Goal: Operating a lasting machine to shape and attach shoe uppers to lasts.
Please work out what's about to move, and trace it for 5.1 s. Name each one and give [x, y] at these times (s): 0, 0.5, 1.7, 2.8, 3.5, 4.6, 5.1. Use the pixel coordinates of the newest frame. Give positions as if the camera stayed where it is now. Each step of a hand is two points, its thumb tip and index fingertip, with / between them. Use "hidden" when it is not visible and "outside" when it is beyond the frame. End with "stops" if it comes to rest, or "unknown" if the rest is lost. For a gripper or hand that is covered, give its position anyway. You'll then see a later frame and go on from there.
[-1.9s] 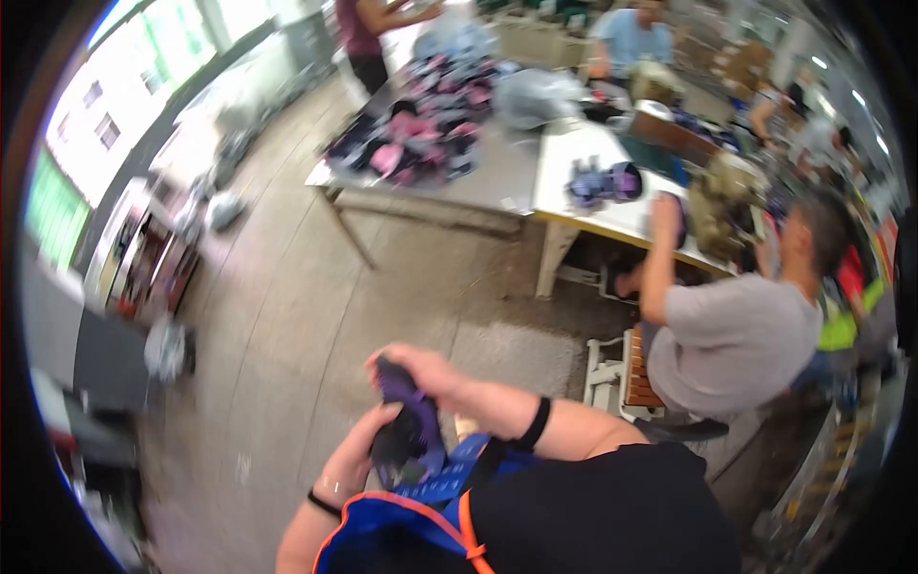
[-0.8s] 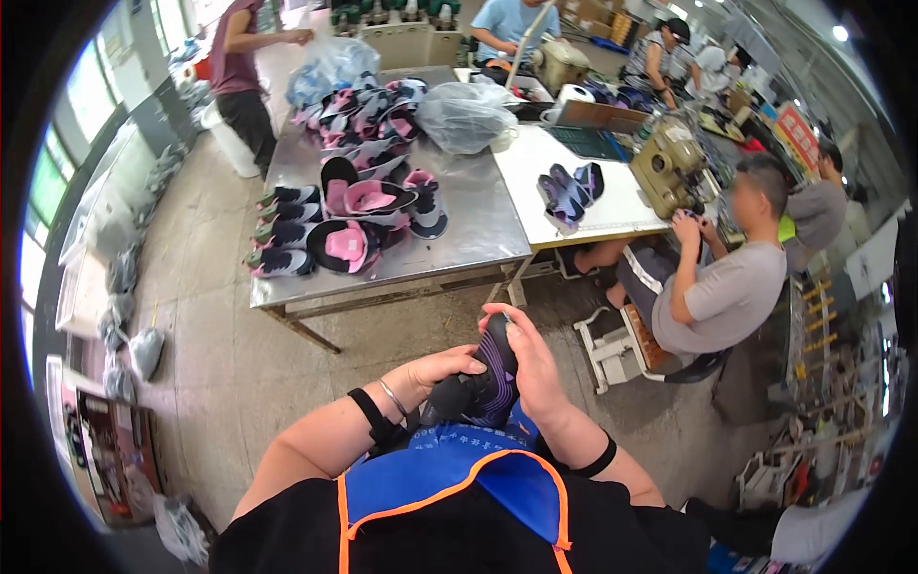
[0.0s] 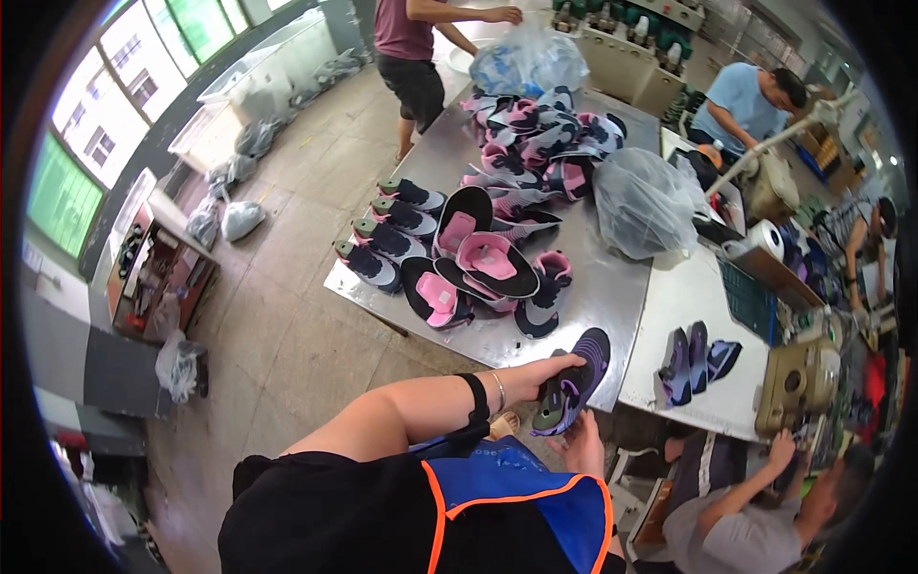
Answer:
black and purple shoe upper: [572, 382] [398, 212] [351, 167] [532, 262] [525, 290] [521, 320] [511, 304]
left hand: [582, 359]/[584, 372] [404, 227]/[392, 200] [344, 153]/[355, 154] [503, 215]/[560, 256] [571, 257]/[576, 285] [561, 282]/[561, 302] [564, 278]/[564, 300]
right hand: [591, 412]/[570, 406] [589, 383]/[575, 380] [482, 365]/[475, 364] [476, 321]/[526, 323] [470, 331]/[494, 329] [459, 344]/[470, 339] [456, 334]/[462, 337]

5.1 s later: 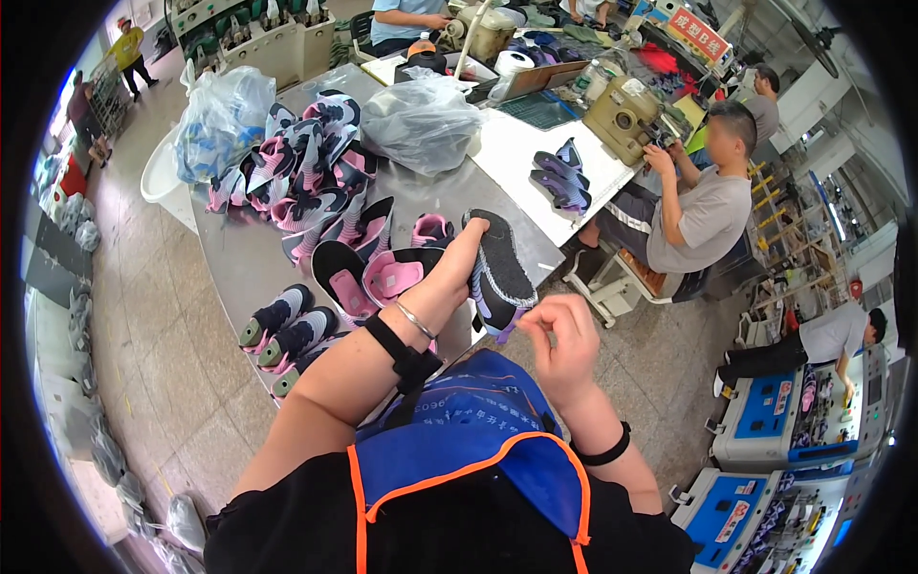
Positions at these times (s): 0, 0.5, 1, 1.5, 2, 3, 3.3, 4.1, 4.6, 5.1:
black and purple shoe upper: [499, 273] [488, 266] [488, 250] [493, 280] [494, 284] [503, 285] [503, 284] [496, 270] [492, 269] [489, 265]
left hand: [488, 222]/[504, 234] [484, 217]/[501, 228] [471, 208]/[494, 219] [489, 230]/[505, 244] [486, 238]/[507, 249] [488, 242]/[509, 254] [486, 241]/[506, 251] [483, 224]/[499, 236] stops
right hand: [519, 326]/[530, 320] [519, 317]/[530, 306] [535, 319]/[542, 311] [539, 309]/[535, 300] [540, 312]/[539, 302] [546, 308]/[549, 301] [545, 309]/[549, 305] [548, 330]/[546, 318] [561, 314]/[571, 300] [537, 332]/[541, 328]

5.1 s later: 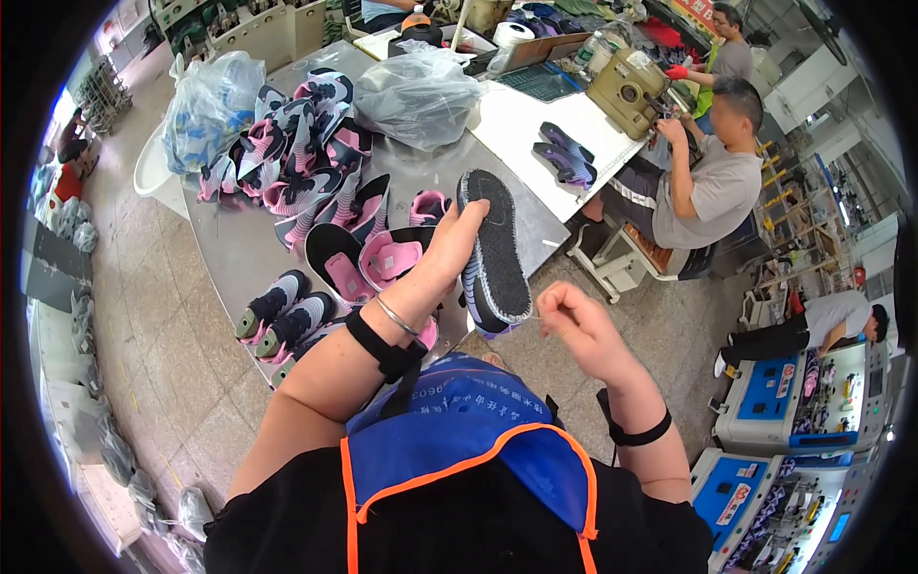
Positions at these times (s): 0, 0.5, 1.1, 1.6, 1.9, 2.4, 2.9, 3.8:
black and purple shoe upper: [492, 250] [497, 245] [411, 245] [270, 295] [275, 310] [297, 318] hidden hidden
left hand: [482, 206]/[494, 214] [481, 197]/[498, 212] [426, 195]/[438, 205] [303, 306]/[288, 283] [317, 299]/[297, 287] [501, 338]/[476, 338] [618, 469]/[620, 451] [737, 485]/[741, 479]
right hand: [543, 318]/[548, 314] [533, 317]/[534, 301] [566, 312]/[567, 319] [558, 308]/[555, 312] [547, 331]/[544, 335] [598, 386]/[593, 390] [648, 515]/[643, 516] [719, 554]/[716, 553]

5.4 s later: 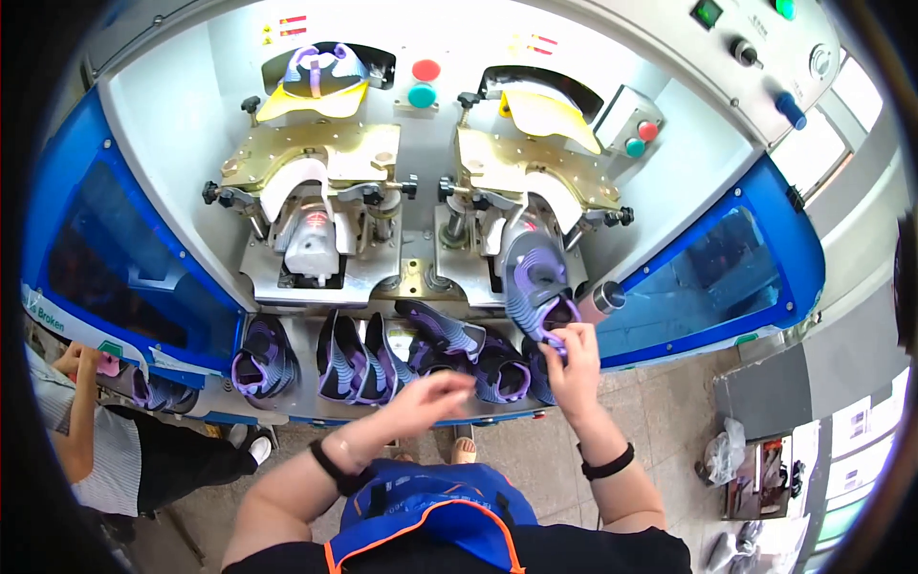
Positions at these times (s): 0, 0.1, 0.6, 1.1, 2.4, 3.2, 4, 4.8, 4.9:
black and purple shoe upper: [536, 284] [530, 292] [538, 255] [535, 252] [527, 259] [531, 268] stops
black and purple shoe upper: [501, 369] [501, 369] [501, 369] [501, 369] [501, 369] [508, 370] [568, 101] [562, 95] [562, 95]
left hand: [457, 399]/[463, 386] [496, 350]/[498, 340] [510, 278]/[520, 288] [507, 282]/[517, 293] [502, 293]/[514, 309] [418, 402]/[422, 404] [312, 457]/[323, 456] [340, 460]/[348, 460] [338, 451]/[348, 452]
right hand: [544, 343]/[556, 334] [535, 347]/[545, 337] [521, 279]/[533, 244] [516, 274]/[525, 255] [513, 285]/[526, 262] [521, 398]/[519, 382] [582, 111]/[592, 102] [615, 187]/[625, 162] [586, 234]/[587, 211]

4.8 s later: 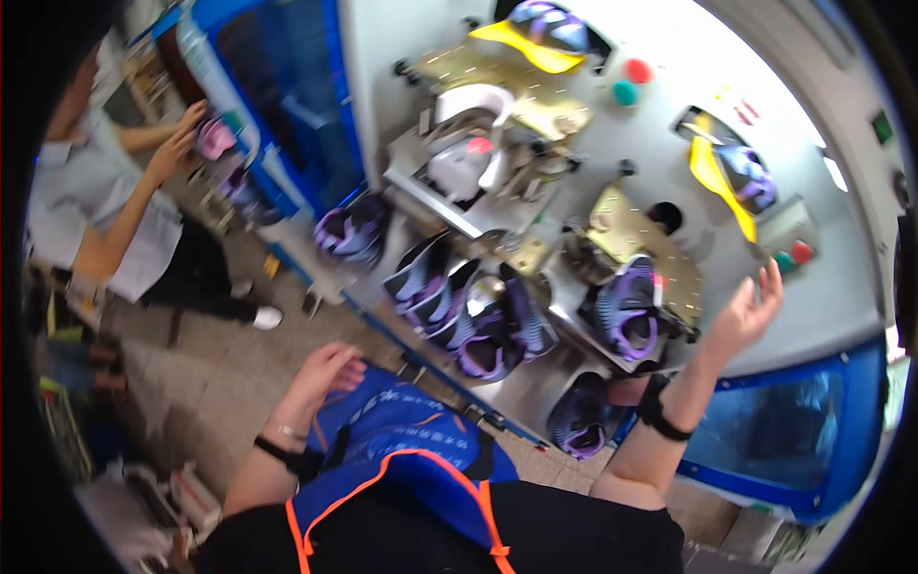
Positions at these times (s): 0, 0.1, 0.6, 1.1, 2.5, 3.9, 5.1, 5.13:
black and purple shoe upper: [548, 26] [548, 26] [548, 26] [517, 18] [434, 160] [454, 157] [452, 175] [452, 175]
left hand: [349, 350]/[356, 357] [354, 342]/[361, 350] [344, 282]/[347, 292] [341, 250]/[344, 258] [418, 180]/[429, 200] [417, 166]/[434, 192] [406, 191]/[422, 216] [403, 193]/[418, 218]
right hand: [744, 279]/[766, 262] [697, 301]/[710, 279] [393, 293]/[390, 276] [519, 37]/[535, 14] [408, 179]/[429, 152] [419, 165]/[442, 150] [400, 258]/[412, 230] [391, 282]/[402, 256]

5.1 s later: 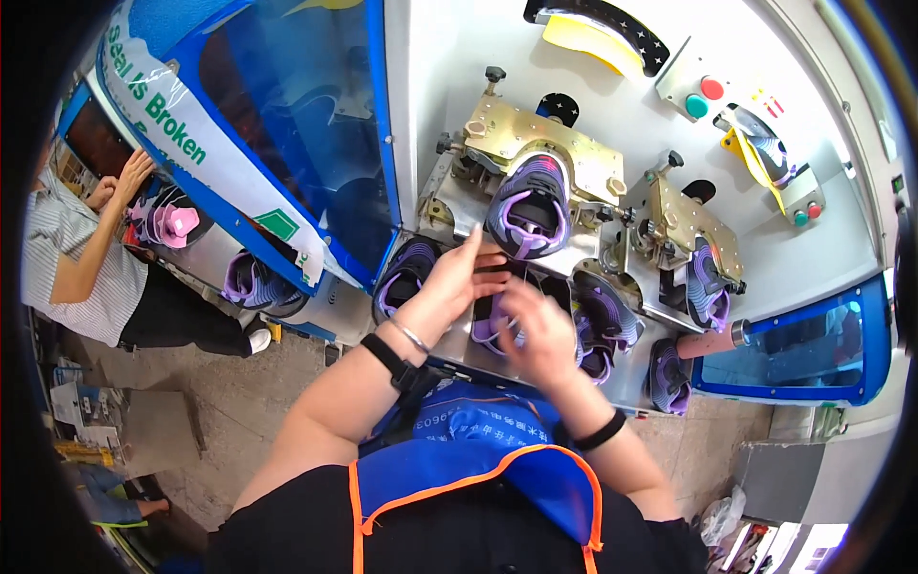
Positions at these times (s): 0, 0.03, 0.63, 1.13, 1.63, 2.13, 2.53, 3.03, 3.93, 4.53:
black and purple shoe upper: [707, 284] [707, 284] [707, 284] [707, 284] [707, 284] [707, 284] [707, 284] [707, 284] [702, 281] [586, 352]
black and purple shoe upper: [493, 319] [493, 319] [539, 281] [556, 216] [623, 33] stops
left hand: [476, 229]/[495, 250] [473, 233]/[491, 254] [523, 303]/[545, 282] [469, 235]/[489, 208] [442, 263]/[462, 263] [427, 275]/[445, 278] [468, 283]/[484, 297] [548, 314]/[555, 329] [693, 294]/[684, 301] [550, 373]/[549, 345]
right hand: [506, 310]/[520, 280] [498, 335]/[508, 307] [611, 339]/[579, 329] [586, 309]/[593, 291] [639, 39]/[647, 29] [646, 132]/[676, 113] [674, 366]/[673, 357] [665, 434]/[661, 426] [627, 397]/[615, 403] [637, 399]/[622, 405]

